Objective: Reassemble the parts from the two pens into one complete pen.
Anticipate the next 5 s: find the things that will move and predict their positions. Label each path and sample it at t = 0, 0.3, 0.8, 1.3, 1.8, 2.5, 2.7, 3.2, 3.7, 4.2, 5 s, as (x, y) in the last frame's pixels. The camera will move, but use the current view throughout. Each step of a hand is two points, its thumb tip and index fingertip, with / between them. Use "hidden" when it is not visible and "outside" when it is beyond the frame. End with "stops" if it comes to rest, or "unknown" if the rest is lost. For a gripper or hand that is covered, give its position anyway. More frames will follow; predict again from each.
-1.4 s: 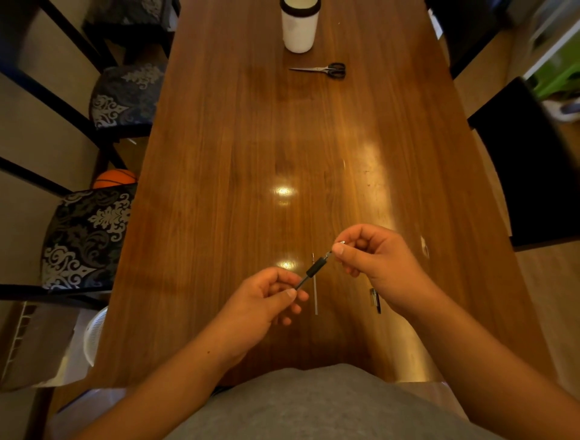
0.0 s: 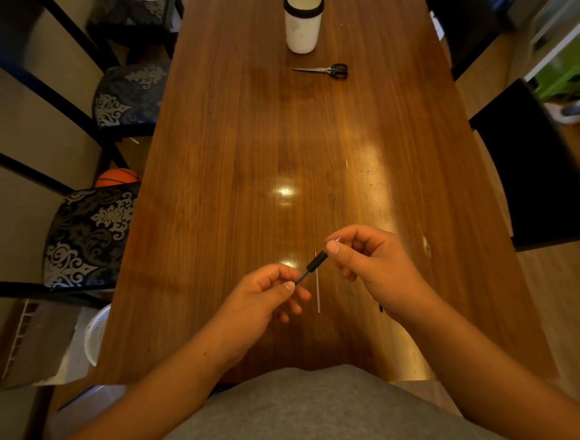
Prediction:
pen barrel with black grip: (306, 273) (306, 275) (305, 278) (307, 281) (306, 282) (304, 277) (300, 285) (281, 308) (282, 311) (297, 292) (303, 293)
silver pen tip cone: (336, 241) (335, 244) (332, 247) (335, 252) (334, 253) (333, 250) (325, 261) (299, 287) (301, 290) (318, 268) hidden
pen cap with black clip: (381, 308) (381, 308) hidden hidden hidden hidden hidden (378, 293) (377, 291) (343, 254) (327, 268)
left hand: (291, 282)/(309, 279) (293, 287)/(306, 281) (294, 289)/(308, 282) (294, 291)/(308, 286) (291, 293)/(305, 290) (295, 289)/(300, 284) (291, 299)/(297, 293) (272, 320)/(275, 316) (275, 322)/(278, 317) (289, 305)/(292, 300) (292, 306)/(299, 300)
right hand: (331, 246)/(325, 247) (330, 248)/(325, 252) (328, 253)/(326, 257) (329, 257)/(326, 259) (327, 259)/(320, 257) (327, 252)/(326, 260) (335, 264)/(332, 264) (376, 293)/(386, 295) (371, 293)/(375, 297) (347, 253)/(350, 245) (328, 265)/(333, 257)

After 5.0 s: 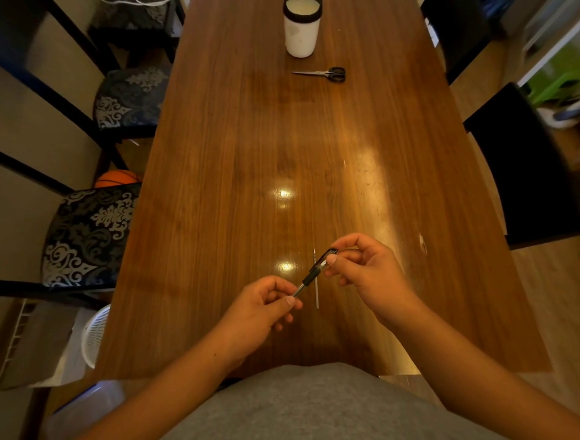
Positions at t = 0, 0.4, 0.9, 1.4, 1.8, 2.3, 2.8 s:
pen barrel with black grip: (302, 286) (307, 277) (303, 265) (302, 288) (271, 304) (288, 293) (295, 287)
pen cap with black clip: (325, 258) (332, 242) (333, 235) (320, 256) (273, 271) (295, 270) (301, 262)
left hand: (292, 298)/(298, 292) (299, 288)/(312, 287) (293, 276)/(303, 274) (295, 299)/(306, 292) (270, 312)/(270, 307) (287, 301)/(284, 302) (297, 293)/(289, 297)
right hand: (327, 258)/(331, 249) (333, 241)/(339, 233) (336, 233)/(343, 225) (323, 256)/(325, 243) (351, 308)/(362, 276) (355, 310)/(363, 280) (357, 310)/(363, 281)

